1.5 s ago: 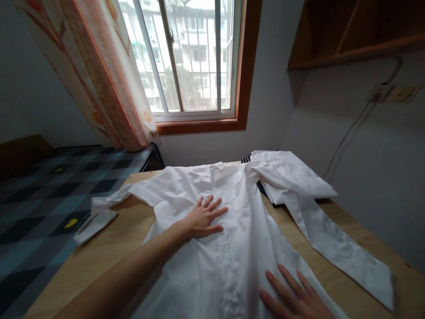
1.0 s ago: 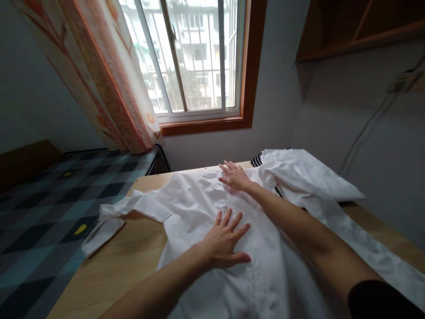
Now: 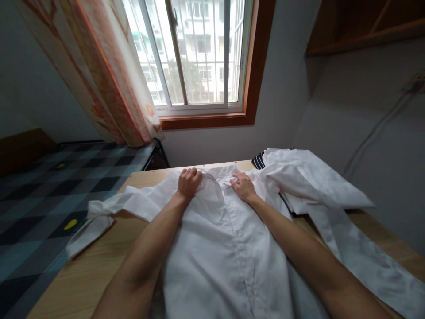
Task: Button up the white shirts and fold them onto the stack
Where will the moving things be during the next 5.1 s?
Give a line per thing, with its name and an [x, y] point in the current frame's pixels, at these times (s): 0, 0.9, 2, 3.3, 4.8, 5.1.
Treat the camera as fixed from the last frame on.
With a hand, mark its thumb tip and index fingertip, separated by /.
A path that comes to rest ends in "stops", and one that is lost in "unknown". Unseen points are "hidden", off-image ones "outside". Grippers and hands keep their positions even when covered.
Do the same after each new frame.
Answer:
left hand: [201, 176]/[201, 180] [194, 178]/[187, 175] [214, 175]/[217, 172] [218, 175]/[216, 176] [219, 175]/[222, 177] [219, 176]/[222, 178]
right hand: [232, 180]/[232, 177] [241, 159]/[239, 160] [220, 182]/[225, 178] [225, 172]/[225, 174] [224, 175]/[221, 178] [223, 178]/[221, 177]

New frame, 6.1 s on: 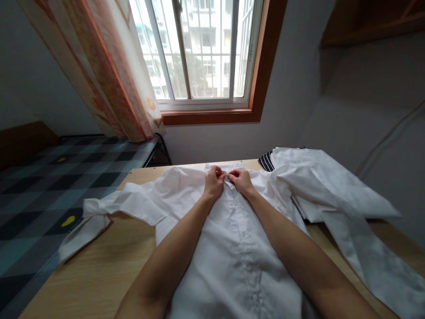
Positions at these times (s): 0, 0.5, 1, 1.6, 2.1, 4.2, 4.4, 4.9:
white long-sleeved button-up shirt: [236, 245] [236, 246] [235, 250] [234, 249] [238, 262] stops
left hand: [224, 176]/[223, 175] [219, 177]/[219, 172] [215, 179]/[212, 174] [216, 191]/[216, 181] [226, 209]/[224, 197] [232, 202]/[234, 205] [232, 203]/[234, 205] [237, 202]/[235, 203]
right hand: [227, 175]/[226, 177] [232, 177]/[234, 169] [235, 181]/[239, 168] [231, 180]/[243, 170] [246, 178]/[242, 173] [238, 203]/[234, 201] stops

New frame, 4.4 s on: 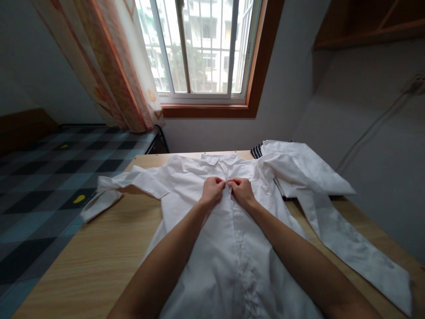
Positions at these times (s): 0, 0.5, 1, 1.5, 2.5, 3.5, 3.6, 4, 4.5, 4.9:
white long-sleeved button-up shirt: [228, 229] [229, 228] [229, 228] [228, 228] [228, 228] [223, 214] [223, 214] [222, 217] [226, 218] [226, 219]
left hand: [224, 184]/[225, 186] [228, 183]/[226, 184] [228, 184]/[227, 183] [226, 181]/[225, 182] [222, 183]/[223, 178] [212, 171]/[211, 161] [211, 172]/[208, 166] [214, 195]/[210, 184] [221, 191]/[221, 190] [225, 190]/[222, 192]
right hand: [229, 182]/[225, 183] [228, 183]/[226, 183] [229, 185]/[226, 183] [227, 183]/[225, 185] [230, 180]/[228, 181] [232, 167]/[229, 166] [237, 165]/[234, 165] [221, 191]/[224, 186] [231, 189]/[230, 192] [231, 189]/[230, 191]

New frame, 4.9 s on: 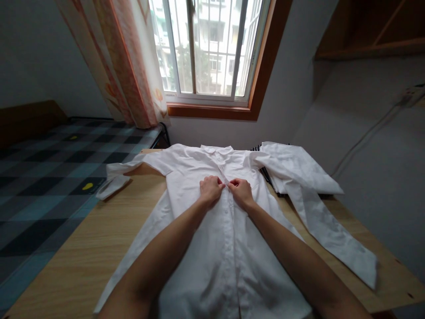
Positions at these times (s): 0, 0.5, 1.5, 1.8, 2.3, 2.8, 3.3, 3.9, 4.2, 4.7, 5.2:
white long-sleeved button-up shirt: [223, 210] [221, 208] [222, 209] [222, 209] [221, 208] [221, 208] [221, 208] [221, 208] [221, 205] [221, 196] [220, 198]
left hand: [224, 184]/[221, 186] [222, 183]/[223, 183] [222, 186]/[219, 183] [220, 182]/[218, 180] [220, 185]/[220, 181] [218, 185]/[220, 182] [218, 183]/[219, 180] [218, 183]/[220, 180] [218, 183]/[218, 175] [216, 184]/[213, 171] [220, 224]/[214, 196]
right hand: [229, 183]/[228, 185] [227, 180]/[226, 181] [226, 184]/[221, 184] [223, 185]/[220, 185] [223, 185]/[220, 185] [223, 184]/[222, 186] [223, 184]/[221, 186] [226, 181]/[225, 183] [230, 184]/[233, 174] [235, 171]/[237, 168] [222, 208]/[224, 204]

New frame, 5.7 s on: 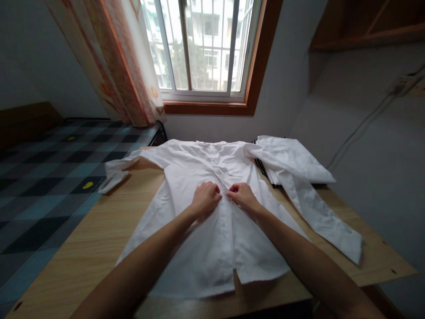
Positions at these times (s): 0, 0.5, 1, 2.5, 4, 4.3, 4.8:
left hand: [220, 195]/[220, 194] [219, 193]/[219, 197] [220, 193]/[220, 198] [219, 191]/[220, 191] [213, 189]/[212, 179] [216, 210]/[217, 209] [220, 210]/[221, 212]
right hand: [229, 194]/[228, 196] [226, 192]/[224, 193] [225, 191]/[223, 194] [224, 191]/[224, 193] [233, 181]/[232, 174] [222, 218]/[226, 215] [226, 209]/[225, 208]

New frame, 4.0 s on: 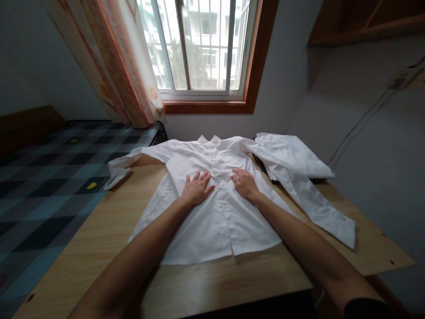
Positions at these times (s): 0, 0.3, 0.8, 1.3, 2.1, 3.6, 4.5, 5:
left hand: [213, 186]/[212, 176] [216, 206]/[217, 205] [220, 206]/[221, 208] [220, 204]/[220, 208] [224, 205]/[220, 208] [226, 200]/[222, 203] [220, 202]/[216, 200] [223, 205]/[215, 203]
right hand: [232, 178]/[231, 171] [222, 214]/[226, 211] [225, 205]/[225, 204] [226, 200]/[224, 202] [225, 201]/[222, 202] stops

